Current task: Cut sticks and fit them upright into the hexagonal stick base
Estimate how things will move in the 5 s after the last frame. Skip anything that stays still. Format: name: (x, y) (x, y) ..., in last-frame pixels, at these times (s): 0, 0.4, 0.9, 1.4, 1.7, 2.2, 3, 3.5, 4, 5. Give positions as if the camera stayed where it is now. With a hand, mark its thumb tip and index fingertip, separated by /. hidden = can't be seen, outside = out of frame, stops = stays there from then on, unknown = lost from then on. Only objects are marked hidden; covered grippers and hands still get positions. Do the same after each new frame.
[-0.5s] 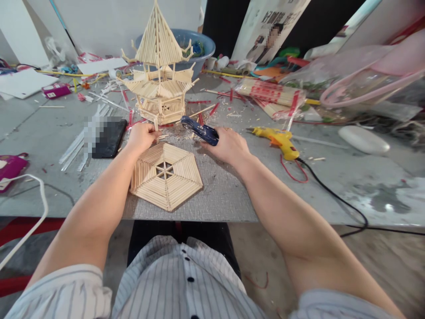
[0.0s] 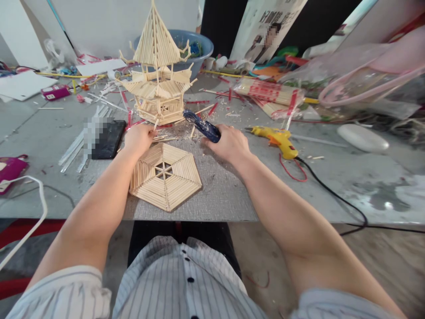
blue cutter: (203, 127) (234, 101) (227, 104) (224, 107) (227, 104) (231, 108) (229, 111) (225, 111) (216, 114) (225, 109)
short wooden stick: (156, 123) (168, 121) (196, 121) (191, 120) (188, 119) (194, 144) (198, 146) (193, 140) (183, 131) (189, 140)
short wooden stick: (193, 131) (193, 131) (194, 126) (195, 120) (196, 117) (204, 132) (204, 136) (194, 131) (180, 123) (191, 130)
left hand: (156, 133)/(154, 135) (167, 129)/(164, 136) (198, 131)/(196, 128) unknown
right hand: (203, 139)/(211, 132) (220, 122)/(224, 123) (217, 125)/(219, 122) (214, 127)/(217, 122) (213, 125)/(217, 126) (206, 128)/(209, 127) (204, 133)/(208, 133) (198, 136)/(202, 130) (192, 146)/(196, 137) (198, 135)/(203, 131)

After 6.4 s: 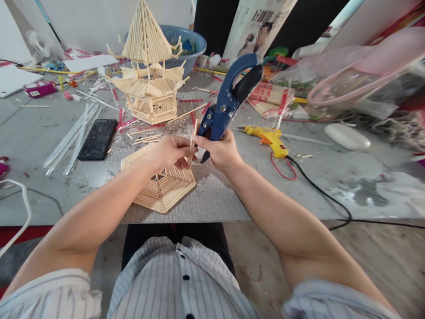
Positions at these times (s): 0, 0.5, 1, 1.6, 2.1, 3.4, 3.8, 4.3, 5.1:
blue cutter: (224, 106) (228, 105) (224, 106) (222, 106) (197, 125) (188, 132) stops
short wooden stick: (192, 147) (158, 127) (164, 131) (163, 130) (165, 125) (170, 131) stops
short wooden stick: (195, 137) (157, 119) (165, 123) (164, 122) (168, 117) (178, 124) stops
left hand: (196, 148)/(194, 152) (163, 131)/(160, 131) (167, 134)/(165, 138) (166, 134)/(164, 138) (168, 131)/(163, 139) (171, 135)/(167, 143) stops
right hand: (191, 136)/(199, 133) (197, 132)/(203, 126) (196, 134)/(201, 127) (199, 132)/(202, 128) (203, 143)/(203, 123) (198, 148)/(198, 131) (199, 147)/(198, 134) (197, 147)/(199, 139) (196, 145)/(200, 140)

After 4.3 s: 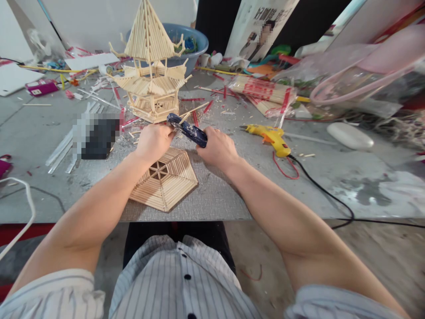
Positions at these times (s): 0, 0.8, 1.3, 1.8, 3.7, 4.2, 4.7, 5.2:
blue cutter: (189, 131) (188, 131) (188, 131) (195, 127) (200, 138) (201, 144) stops
short wooden stick: (173, 129) (173, 129) (173, 129) (167, 129) (142, 107) (150, 111) (162, 120) (164, 116)
short wooden stick: (181, 122) (180, 121) (180, 121) (165, 136) hidden hidden hidden hidden
long wooden chopstick: (193, 110) (193, 110) (193, 110) (193, 110) (193, 110) (174, 116) (175, 117) (175, 87)
left hand: (174, 134)/(173, 140) (173, 134)/(170, 139) (173, 134)/(171, 138) (169, 131)/(167, 139) (145, 104)/(154, 113) (152, 112)/(157, 119) (164, 123)/(165, 124) (168, 119)/(164, 116)
right hand: (199, 146)/(200, 138) (198, 144)/(201, 139) (198, 143)/(201, 139) (200, 141)/(208, 134) (192, 148)/(206, 133) (190, 117)/(189, 117) (189, 116)/(187, 122) (177, 97)/(179, 97)

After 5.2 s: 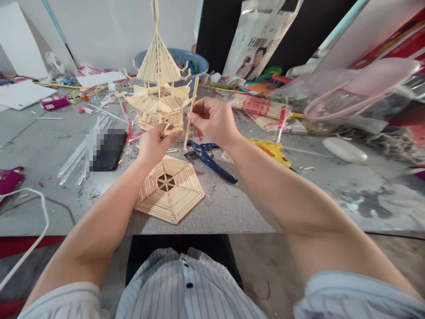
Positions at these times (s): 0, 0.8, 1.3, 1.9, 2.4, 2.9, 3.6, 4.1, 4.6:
short wooden stick: (173, 131) (167, 135) (170, 148) (173, 145) hidden hidden (169, 138) (167, 133) (165, 128)
long wooden chopstick: (191, 113) (176, 110) (188, 119) (197, 117) (205, 131) (208, 132) (182, 115) (155, 115) (177, 103)
pair of wooden chopsticks: hidden hidden hidden (232, 80) (221, 130) (219, 127) (240, 127) (223, 132) (207, 137)
red and clear chopstick wrapper: hidden hidden hidden (223, 87) (213, 134) (212, 131) (204, 133) (173, 120) hidden
left hand: (177, 134)/(172, 131) (170, 135)/(161, 147) (172, 144)/(167, 154) (177, 141)/(176, 144) (191, 152)/(181, 164) (194, 154)/(183, 167) (173, 139)/(163, 150) (157, 135)/(148, 140) (172, 128)/(174, 138)
right hand: (186, 115)/(187, 116) (209, 106)/(211, 105) (213, 110)/(213, 109) (227, 89)/(220, 87) (234, 116)/(218, 120) (206, 129)/(205, 136) (265, 108)/(243, 125) unknown

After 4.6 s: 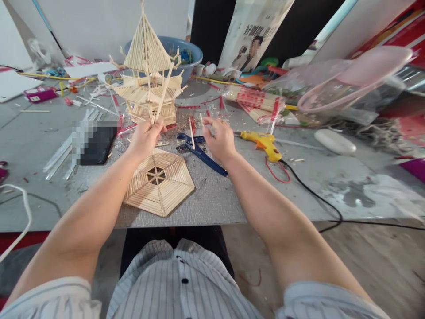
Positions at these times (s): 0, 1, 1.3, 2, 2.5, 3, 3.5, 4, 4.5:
short wooden stick: (154, 121) (172, 147) (172, 147) (181, 144) (186, 143) (187, 143) (186, 143) (176, 148) (138, 103)
long wooden chopstick: (164, 93) (178, 114) (178, 114) (193, 112) (196, 121) (197, 122) (196, 120) (185, 117) (137, 56)
left hand: (161, 120)/(164, 131) (184, 138)/(186, 143) (185, 142)/(188, 146) (176, 133)/(172, 139) (115, 145)/(101, 138) (114, 142)/(99, 133) (114, 141)/(100, 133) (175, 143)/(172, 146) (154, 122)/(157, 139)
right hand: (204, 130)/(198, 120) (169, 170)/(168, 129) (171, 170)/(167, 131) (175, 161)/(178, 124) (180, 157)/(187, 126) (181, 158)/(186, 125) (180, 158)/(184, 126) (170, 167)/(172, 129) (160, 157)/(162, 121)

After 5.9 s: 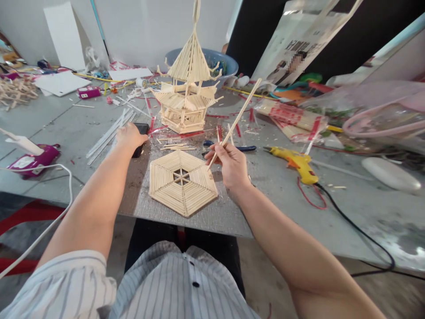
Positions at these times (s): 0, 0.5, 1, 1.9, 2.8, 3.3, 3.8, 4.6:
long wooden chopstick: (234, 124) (263, 109) (252, 124) (251, 185) (255, 204) (255, 134) (208, 108) (181, 117)
left hand: (147, 138)/(130, 128) (215, 152)/(216, 151) (210, 168)/(211, 171) (220, 198)/(218, 196) (218, 201)/(222, 200) (209, 171)/(210, 173) (200, 151)/(199, 158) (193, 142)/(194, 141)
right hand: (215, 144)/(212, 149) (211, 145)/(205, 144) (165, 151)/(181, 157) (116, 178)/(134, 173) (124, 161)/(142, 164) (183, 138)/(189, 154) (198, 136)/(192, 145) (186, 153)/(184, 128)

